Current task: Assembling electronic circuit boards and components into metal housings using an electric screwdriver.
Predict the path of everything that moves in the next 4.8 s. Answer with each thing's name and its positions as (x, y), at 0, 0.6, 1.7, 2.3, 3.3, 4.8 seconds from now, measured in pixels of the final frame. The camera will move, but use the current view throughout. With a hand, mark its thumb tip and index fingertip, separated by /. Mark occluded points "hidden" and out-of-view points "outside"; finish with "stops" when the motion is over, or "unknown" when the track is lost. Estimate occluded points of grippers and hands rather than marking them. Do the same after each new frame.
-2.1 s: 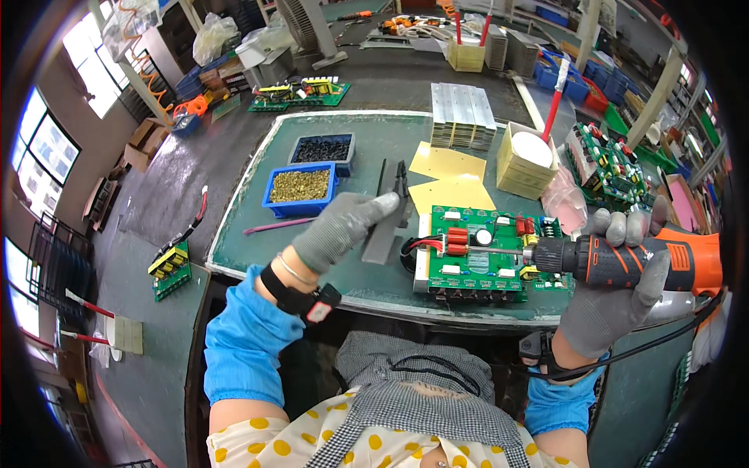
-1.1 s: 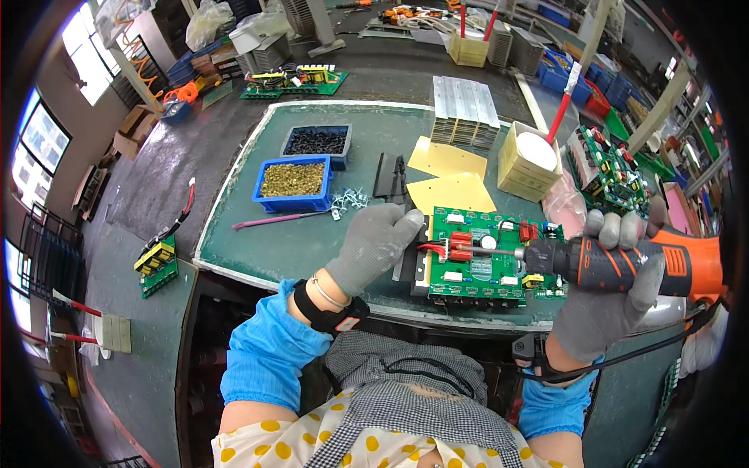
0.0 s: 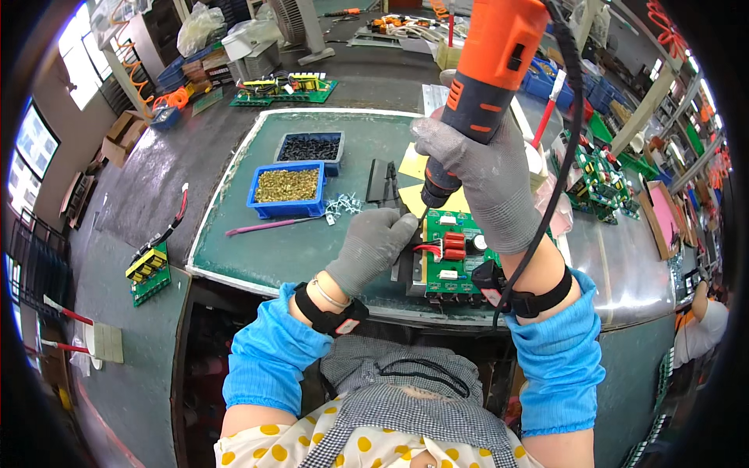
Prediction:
orange and black electric screwdriver: (480, 99) (550, 122) (586, 179) (581, 182) (551, 192) (571, 313)
black plastic end plate: (404, 260) (403, 246) (406, 264) (405, 245) (408, 258) (409, 244)
left hand: (411, 218)/(399, 236) (358, 173)/(395, 196) (414, 239)/(409, 230) (397, 288)/(386, 182) (417, 292)/(419, 214) (361, 298)/(350, 237)
right hand: (417, 125)/(443, 114) (529, 105)/(519, 60) (588, 162)/(567, 108) (591, 163)/(579, 115) (475, 213)/(492, 137) (572, 306)/(571, 296)

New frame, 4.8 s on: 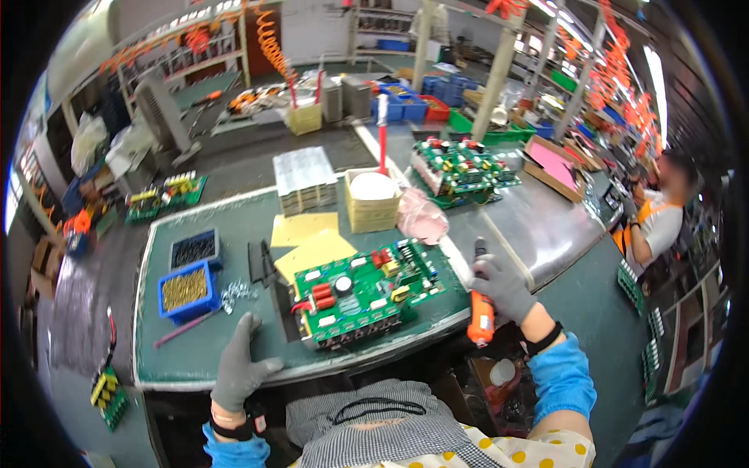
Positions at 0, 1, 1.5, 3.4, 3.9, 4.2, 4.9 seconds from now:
orange and black electric screwdriver: (481, 298) (461, 288) stops
green circuit board assembly with heat sinks: (482, 167) (484, 169) (519, 190) (595, 214) stops
green circuit board assembly with heat sinks: (449, 171) (449, 171) (449, 171) (451, 171) (513, 202) (556, 220) (579, 222)
left hand: (279, 366)/(249, 318) (256, 331)/(251, 323) (240, 339)/(226, 322) (241, 337)/(227, 324) (244, 337)/(225, 322) (243, 332)/(225, 319) (245, 330)/(230, 318)
right hand: (481, 292)/(474, 285) (468, 205)/(481, 190) (513, 229)/(516, 215) (448, 215)/(453, 204) (517, 236)/(522, 224) (552, 252)/(559, 242) (572, 252)/(579, 247)

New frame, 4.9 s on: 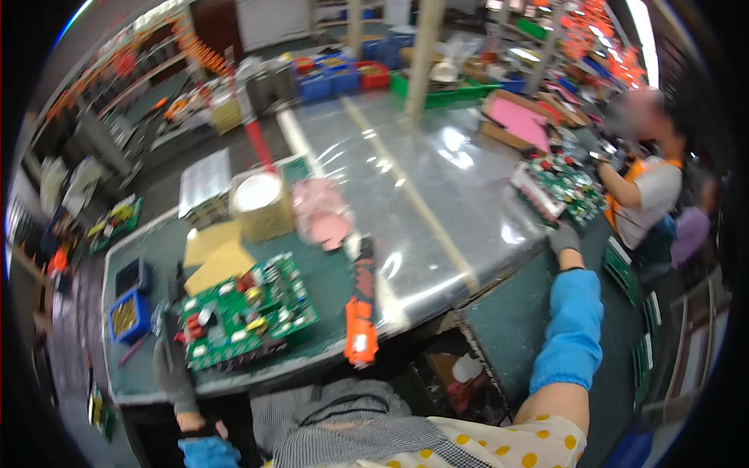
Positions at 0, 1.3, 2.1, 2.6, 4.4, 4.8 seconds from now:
green circuit board assembly with heat sinks: (246, 314) (232, 316) (245, 310) (401, 243) (523, 208) (523, 208)
black plastic end plate: (173, 339) (174, 347) (174, 315) (292, 209) hidden hidden
pair of aluminum heat sinks: (218, 184) (218, 184) (218, 184) (218, 184) (218, 184) (230, 170)
left hand: (176, 347)/(164, 337) (195, 361)/(177, 346) (210, 382)/(201, 356) (201, 361)/(198, 335) (160, 370)/(153, 358) (169, 369)/(160, 361)
right hand: (546, 229)/(556, 222) (289, 335)/(289, 307) (288, 336)/(286, 326) (401, 275)/(421, 246) (176, 217)/(193, 169) (200, 217)/(213, 185)

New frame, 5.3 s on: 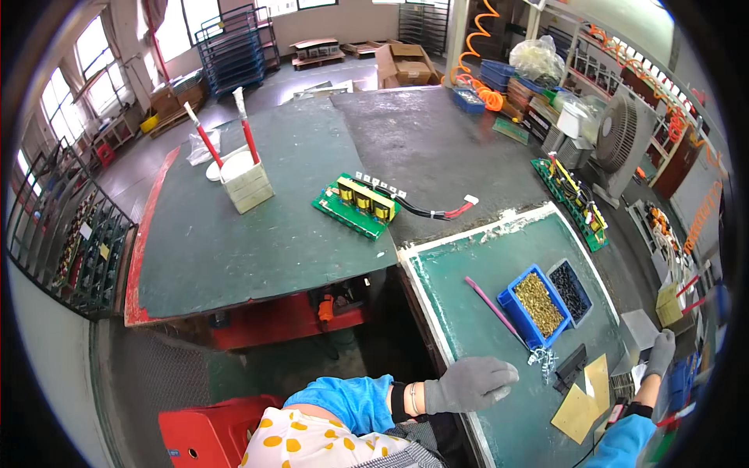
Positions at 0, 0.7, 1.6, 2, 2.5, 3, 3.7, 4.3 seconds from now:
pair of aluminum heat sinks: (640, 333) outside (561, 467) (560, 462) (551, 433) (554, 436) (536, 432) (531, 431)
red-handled brush: hidden hidden hidden (668, 412) hidden outside hidden (650, 441)
left hand: (506, 389)/(514, 377) (511, 449)/(531, 438) outside/(569, 440) (528, 467)/(566, 418) (524, 432)/(551, 377) (526, 435)/(549, 385) (506, 431)/(537, 386) (506, 432)/(530, 384)
right hand: (659, 338)/(660, 331) outside (629, 460)/(651, 445) (648, 412)/(659, 406) unknown

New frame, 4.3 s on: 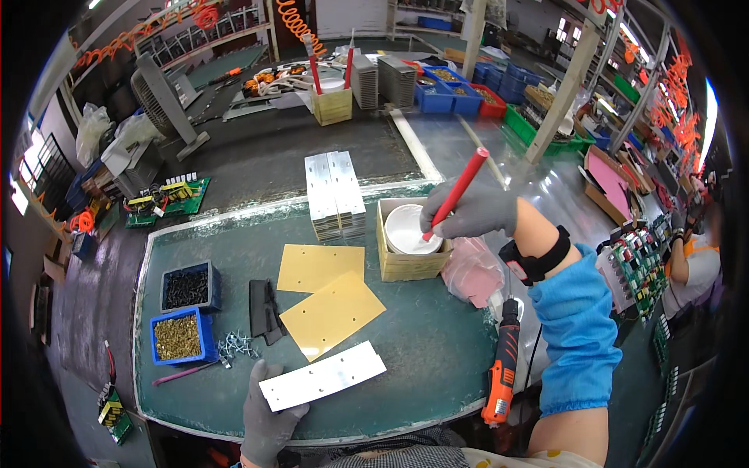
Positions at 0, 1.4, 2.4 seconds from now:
red-handled brush: (454, 197) (454, 185) (453, 250)
right hand: (440, 235)/(428, 228) (429, 212)/(428, 202) (438, 249)/(420, 237)

